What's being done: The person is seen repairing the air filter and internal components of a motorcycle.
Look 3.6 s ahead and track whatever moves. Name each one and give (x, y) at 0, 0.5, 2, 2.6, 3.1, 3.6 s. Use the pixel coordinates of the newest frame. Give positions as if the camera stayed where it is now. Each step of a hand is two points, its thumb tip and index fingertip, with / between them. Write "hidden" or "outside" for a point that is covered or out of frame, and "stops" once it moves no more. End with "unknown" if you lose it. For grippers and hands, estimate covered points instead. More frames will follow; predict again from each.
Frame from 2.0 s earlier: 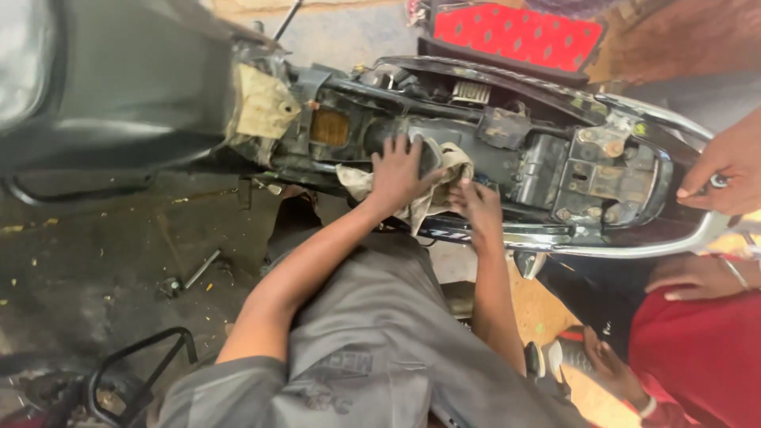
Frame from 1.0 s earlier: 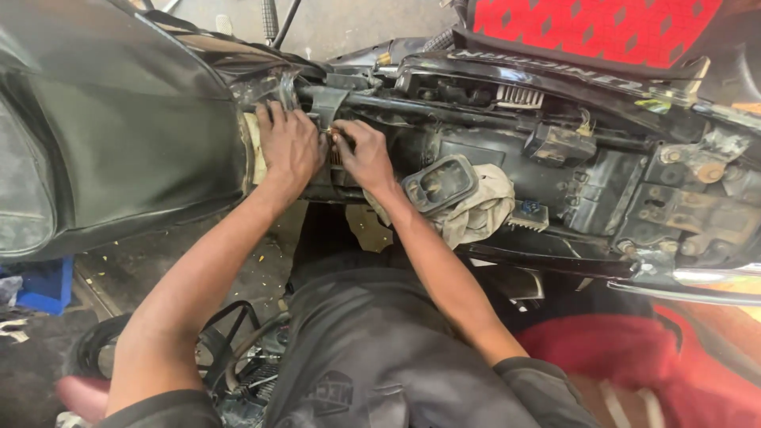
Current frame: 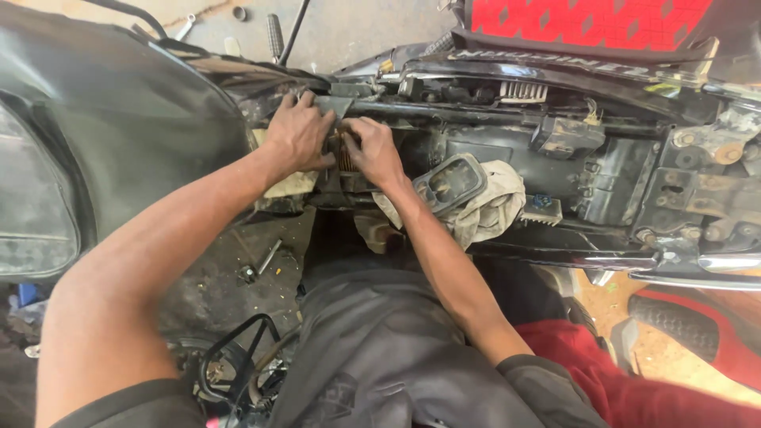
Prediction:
left hand: (330, 164)/(322, 113) (331, 163)/(325, 128) (336, 172)/(324, 143) (336, 171)/(319, 149) (378, 169)/(373, 168) (307, 295)/(308, 289)
right hand: (346, 135)/(343, 120) (350, 129)/(345, 116) (326, 143)/(320, 132) (344, 172)/(328, 177) (335, 190)/(328, 187) (393, 326)/(386, 315)

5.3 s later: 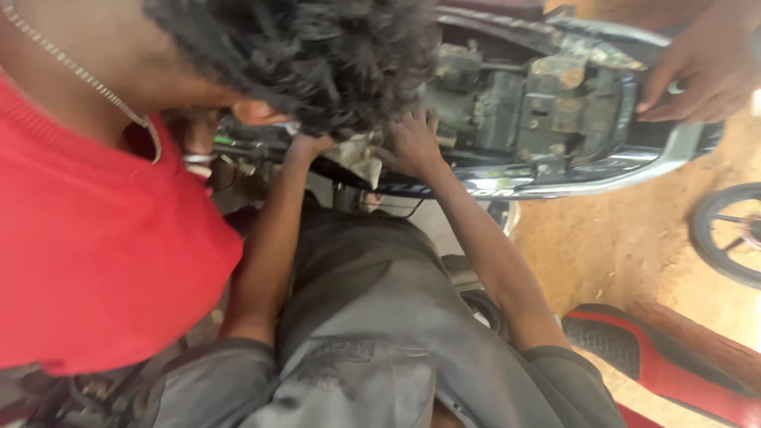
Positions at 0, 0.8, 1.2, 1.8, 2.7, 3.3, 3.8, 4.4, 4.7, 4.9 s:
dark plastic air intake duct cover: hidden hidden (361, 109) (444, 119) (451, 138) (435, 123) (433, 132) (446, 140) (453, 146) (443, 156)
beige cleaning rag: (360, 155) (408, 102) (372, 69) (492, 93) (492, 118) (475, 106) (467, 120) (446, 122) (440, 107) (436, 118)
left hand: (321, 139)/(323, 120) (366, 128)/(366, 95) (360, 83)/(363, 63) (467, 72)/(482, 89) (473, 108)/(476, 117) (452, 100)/(466, 115) (450, 107)/(471, 124) (433, 120)/(443, 112) (429, 116)/(453, 115) (428, 118)/(451, 132)
right hand: (386, 141)/(389, 121) (412, 112)/(418, 95) (381, 60)/(378, 38) (491, 94)/(505, 75) (497, 113)/(500, 97) (485, 102)/(485, 92) (480, 113)/(483, 100) (451, 130)/(452, 119) (444, 122)/(444, 110) (442, 125)/(441, 114)

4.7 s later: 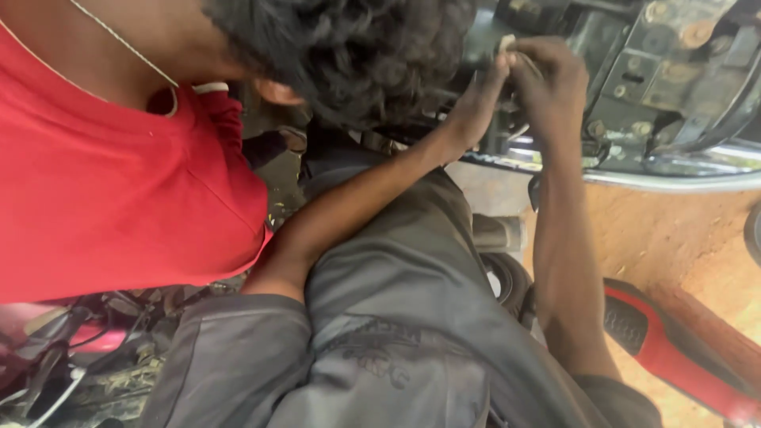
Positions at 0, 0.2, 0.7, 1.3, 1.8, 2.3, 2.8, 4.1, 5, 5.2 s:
dark plastic air intake duct cover: (502, 107) (488, 114) (483, 102) (491, 91) (458, 72) (434, 48) (428, 64) (464, 57) outside outside
beige cleaning rag: (509, 53) (499, 66) (504, 102) (489, 145) (485, 121) (497, 101) (517, 65) (491, 13) (558, 65) (540, 64)
left hand: (491, 63)/(514, 68) (488, 65)/(507, 89) (476, 56)/(495, 74) (514, 70)/(507, 77) (438, 13)/(474, 38) outside/(438, 11) outside/(441, 4) (472, 1)/(499, 25) outside outside
right hand: (508, 73)/(511, 59) (504, 77)/(505, 62) (513, 102)/(508, 84) (493, 128)/(502, 102) (512, 116)/(507, 93) (543, 79)/(557, 48) outside (507, 14)/outside (513, 97)/(533, 74) (542, 76)/(560, 53)

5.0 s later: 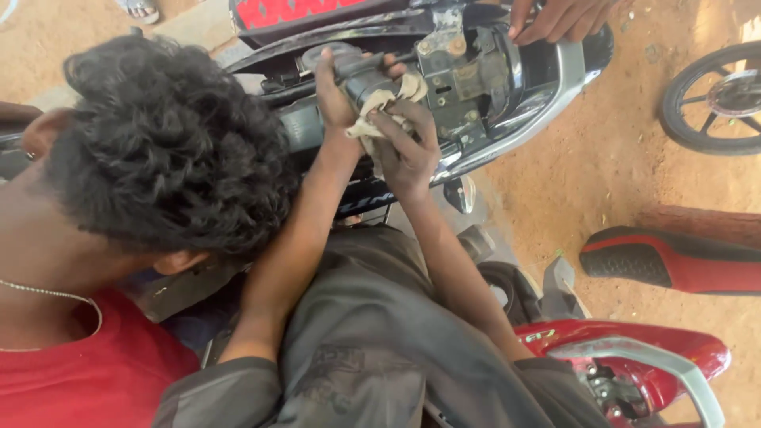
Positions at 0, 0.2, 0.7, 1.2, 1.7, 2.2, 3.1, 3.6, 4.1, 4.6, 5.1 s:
dark plastic air intake duct cover: (357, 77) (350, 83) (313, 103) (288, 91) (293, 88) (290, 88) (340, 105) (337, 102) (325, 95) (332, 101) (329, 111)
beige cleaning rag: (385, 109) (384, 116) (338, 123) (334, 142) (346, 152) (347, 166) (369, 168) (370, 165) (357, 161) (357, 169) (358, 167)
left hand: (323, 53)/(369, 58) (316, 54)/(352, 61) (312, 60)/(324, 71) (299, 66)/(281, 80) (306, 64)/(265, 64) (302, 64)/(271, 62) (297, 70)/(337, 72) (290, 72)/(332, 67) (285, 66)/(322, 65) (288, 74)/(325, 69) (285, 78)/(327, 76)
right hand: (379, 140)/(372, 121) (393, 121)/(388, 104) (351, 121)/(338, 97) (344, 134)/(332, 120) (333, 116)/(329, 104) (332, 123)/(328, 116) (383, 116)/(370, 107) (384, 105)/(374, 93) (375, 109)/(362, 98) (374, 109)/(361, 97) (371, 104)/(358, 93)

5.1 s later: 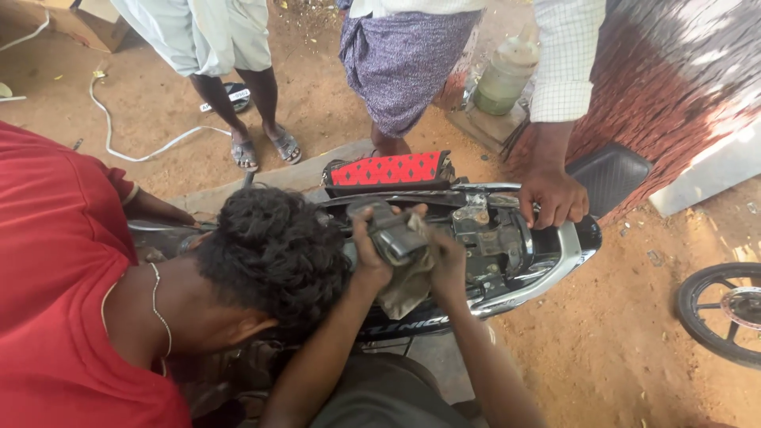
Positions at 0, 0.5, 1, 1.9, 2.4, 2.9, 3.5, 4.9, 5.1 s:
dark plastic air intake duct cover: (394, 235) (406, 240) (401, 236) (419, 242) (425, 252) (407, 239) (395, 240) (386, 244) (394, 249)
beige cleaning rag: (407, 283) (412, 286) (413, 285) (443, 271) (450, 279) (439, 263) (416, 269) (420, 281) (427, 293)
left hand: (368, 208)/(397, 211) (377, 212)/(402, 215) (379, 205)/(408, 208) (390, 214)/(420, 218) (398, 219)/(426, 226) (377, 213)/(410, 217) (363, 220)/(393, 221) (361, 231)/(389, 227) (360, 232)/(379, 226)
right hand: (426, 236)/(418, 226) (431, 232)/(424, 223) (435, 245)/(429, 233) (525, 211)/(509, 183) unknown

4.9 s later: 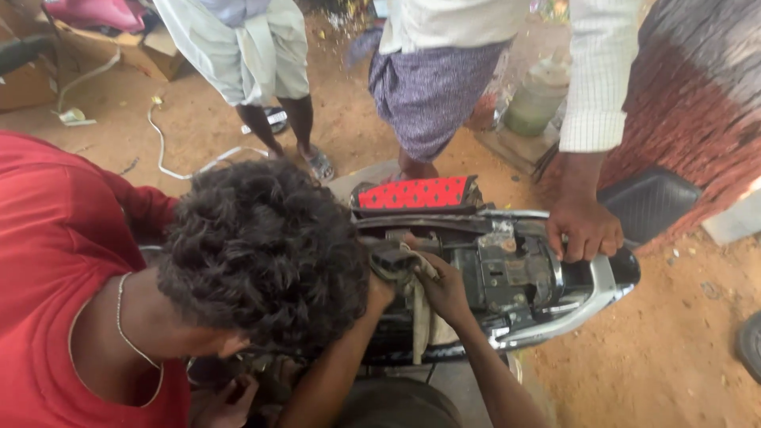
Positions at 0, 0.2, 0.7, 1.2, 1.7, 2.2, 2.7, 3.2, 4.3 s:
dark plastic air intake duct cover: (388, 260) (395, 265) (400, 260) (395, 237) (408, 238) (415, 236) (442, 259) (411, 266) (431, 273)
beige cleaning rag: (419, 297) (426, 309) (427, 311) (508, 251) (450, 259) (444, 264) (449, 276) (422, 248) (434, 244)
left hand: (362, 247)/(389, 243) (361, 249)/(380, 243) (389, 258)/(380, 233) (363, 215)/(409, 225) (396, 210)/(404, 205) (382, 218)/(414, 211) (453, 269)/(460, 236) (398, 231)/(424, 226) (427, 248)/(439, 255)
right hand: (416, 269)/(411, 250) (415, 267)/(410, 250) (416, 267)/(414, 248) (499, 251)/(500, 243) (452, 236)/(445, 223) (452, 229)/(453, 223) (453, 256)/(458, 243) (430, 239)/(431, 223) (435, 251)/(436, 248)

